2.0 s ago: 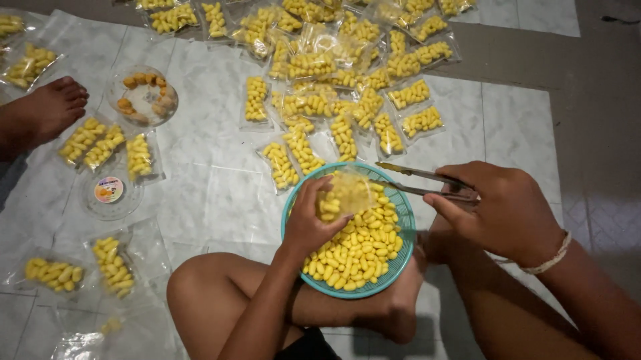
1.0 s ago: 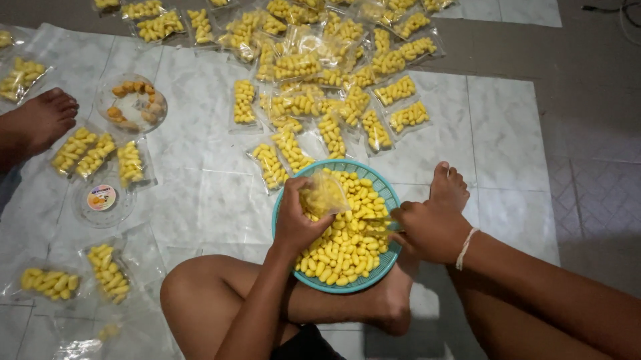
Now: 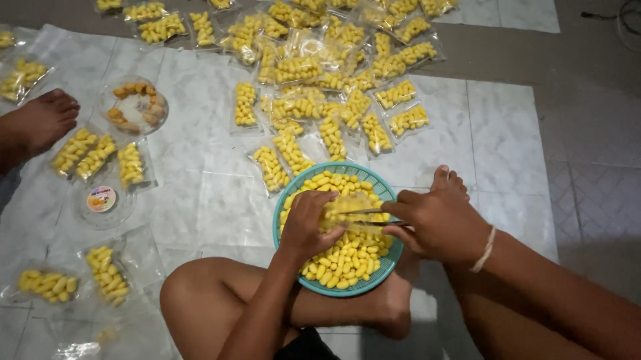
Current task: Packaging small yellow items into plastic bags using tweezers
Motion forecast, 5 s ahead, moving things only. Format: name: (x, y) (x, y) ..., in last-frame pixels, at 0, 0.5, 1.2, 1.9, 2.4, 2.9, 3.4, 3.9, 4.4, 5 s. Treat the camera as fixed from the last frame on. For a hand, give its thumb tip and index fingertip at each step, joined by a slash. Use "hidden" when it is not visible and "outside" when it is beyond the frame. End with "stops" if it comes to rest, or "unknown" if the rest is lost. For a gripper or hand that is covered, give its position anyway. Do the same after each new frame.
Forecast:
metal tongs: (369, 217) (363, 209) (355, 212) (353, 214) (414, 172) (390, 218) (394, 203) (370, 222) stops
small clear plastic bag of yellow pieces: (346, 212) (344, 207) (344, 211) (340, 217) (329, 203) (325, 203) (334, 208) (351, 220) stops
left hand: (343, 224)/(335, 194) (345, 227)/(333, 191) (346, 233)/(335, 197) (345, 235)/(338, 199) (338, 220)/(318, 190) (336, 221)/(312, 189) (345, 225)/(327, 193) (349, 237)/(342, 201) (343, 239)/(343, 196) (338, 244)/(345, 199)
right hand: (385, 227)/(384, 204) (377, 222)/(374, 199) (371, 220)/(374, 206) (364, 226)/(367, 217) (410, 192)/(419, 165) (394, 225)/(399, 211) (405, 214)/(400, 193) (377, 229)/(378, 214) stops

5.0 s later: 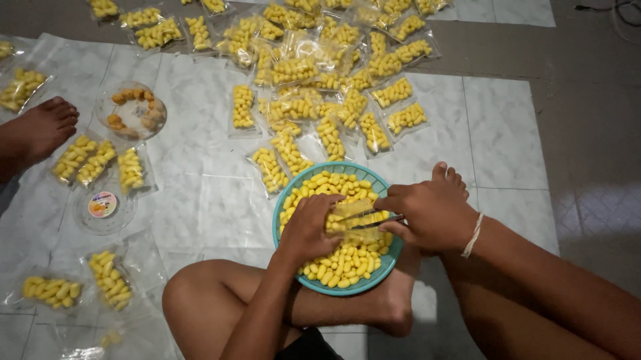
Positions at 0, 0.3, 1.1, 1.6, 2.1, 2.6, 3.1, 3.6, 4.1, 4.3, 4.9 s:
metal tongs: (373, 218) (371, 208) (361, 220) (388, 203) (398, 218) (399, 198) (400, 193) (390, 197) (360, 212) (362, 210) (362, 208)
small clear plastic bag of yellow pieces: (350, 219) (347, 210) (349, 227) (341, 214) (332, 206) (334, 205) (334, 206) (335, 206) (343, 216) (339, 211) (340, 211)
left hand: (338, 243)/(344, 198) (343, 239)/(339, 192) (342, 248)/(345, 199) (346, 236)/(333, 201) (340, 221)/(322, 200) (343, 225)/(326, 200) (341, 225)/(327, 198) (342, 225)/(327, 200) (345, 233)/(336, 202) stops
right hand: (379, 227)/(378, 209) (382, 220)/(377, 198) (381, 229)/(380, 218) (398, 215)/(396, 191) (405, 226)/(409, 213) (405, 210)/(408, 195) (409, 209)/(410, 186) (400, 205)/(398, 187) (370, 220)/(378, 207) stops

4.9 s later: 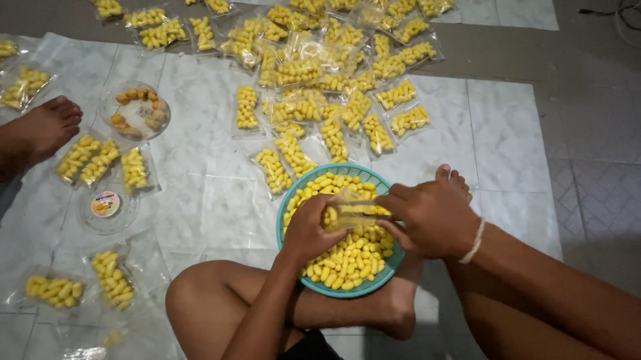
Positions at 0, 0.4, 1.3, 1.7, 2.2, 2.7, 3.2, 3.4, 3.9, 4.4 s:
metal tongs: (367, 209) (413, 170) (400, 207) (427, 166) (428, 163) (389, 204) (362, 213) (372, 210) (423, 165) (393, 222)
right hand: (378, 219)/(382, 203) (417, 190)/(425, 165) (405, 220)/(406, 199) (435, 190)/(447, 160) (439, 189)/(453, 159) (405, 218)/(401, 194) (374, 220)/(379, 205) (382, 223)/(384, 202) (426, 184)/(435, 159) (401, 232)/(411, 216)

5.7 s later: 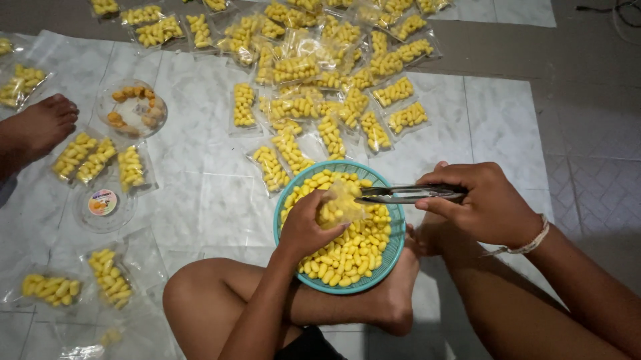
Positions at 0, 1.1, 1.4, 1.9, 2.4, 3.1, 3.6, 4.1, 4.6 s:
metal tongs: (406, 194) (374, 207) (383, 203) (378, 207) (383, 214) (385, 212) (376, 215) (376, 211) (366, 213)
small clear plastic bag of yellow pieces: (340, 204) (347, 211) (344, 209) (349, 211) (350, 215) (351, 213) (345, 214) stops
right hand: (418, 207)/(417, 190) (382, 217)/(383, 196) (390, 215)/(390, 192) (388, 216)/(392, 198) (393, 221)/(399, 209) (392, 221)/(394, 207) (386, 224)/(383, 204) (382, 222)/(382, 202) (374, 222)/(377, 204)

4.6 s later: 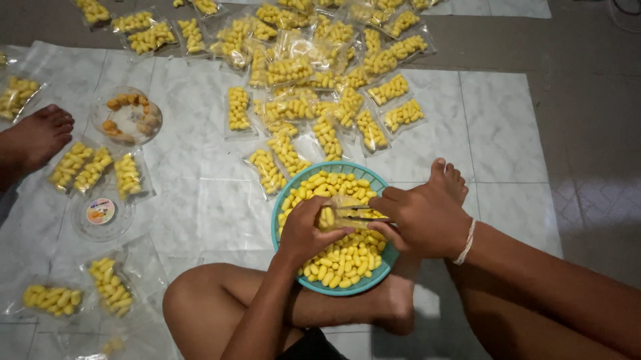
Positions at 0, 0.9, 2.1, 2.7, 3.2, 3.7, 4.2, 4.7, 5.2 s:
metal tongs: (363, 213) (368, 205) (402, 177) (364, 203) (370, 202) (366, 200) (371, 192) (393, 199) (392, 212)
small clear plastic bag of yellow pieces: (342, 214) (335, 207) (334, 198) (340, 206) (339, 204) (337, 204) (336, 200) stops
left hand: (351, 231)/(333, 202) (344, 223)/(326, 200) (342, 215)/(323, 197) (350, 225)/(332, 196) (349, 221)/(330, 195) (349, 221)/(331, 195) (346, 217)/(327, 194) stops
right hand: (371, 222)/(374, 203) (376, 215)/(377, 192) (411, 187)/(411, 170) (374, 215)/(375, 197) (379, 212)/(378, 192) (376, 214)/(372, 193) (380, 209)/(379, 184) (405, 208)/(411, 190) (409, 218)/(414, 202)

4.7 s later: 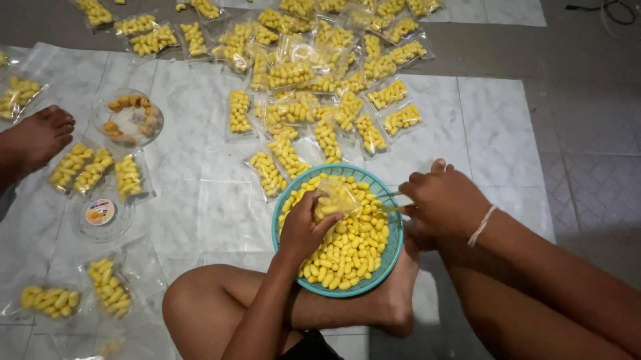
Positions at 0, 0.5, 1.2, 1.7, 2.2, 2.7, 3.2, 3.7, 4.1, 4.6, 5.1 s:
metal tongs: (393, 201) (391, 214) (413, 174) (370, 203) (364, 208) (367, 212) (366, 214) (356, 228) (356, 225) (359, 225) (349, 230)
small clear plastic bag of yellow pieces: (335, 200) (334, 198) (336, 199) (338, 208) (340, 214) (341, 214) (345, 214) (351, 233) (346, 227) (342, 230) (342, 233)
left hand: (344, 216)/(325, 194) (343, 216)/(325, 194) (344, 215)/(329, 196) (346, 226)/(333, 199) (347, 235)/(335, 200) (349, 235)/(338, 201) (351, 232)/(340, 204) (366, 235)/(352, 222) (358, 230)/(347, 220) stops
right hand: (404, 210)/(410, 193) (408, 220)/(413, 204) (425, 194)/(425, 172) (403, 214)/(391, 195) (384, 212)/(386, 204) (377, 218)/(392, 212) (376, 223)/(389, 212) (375, 240)/(385, 235) (377, 225)/(393, 227) (380, 235)/(391, 234) (379, 238)/(381, 239)

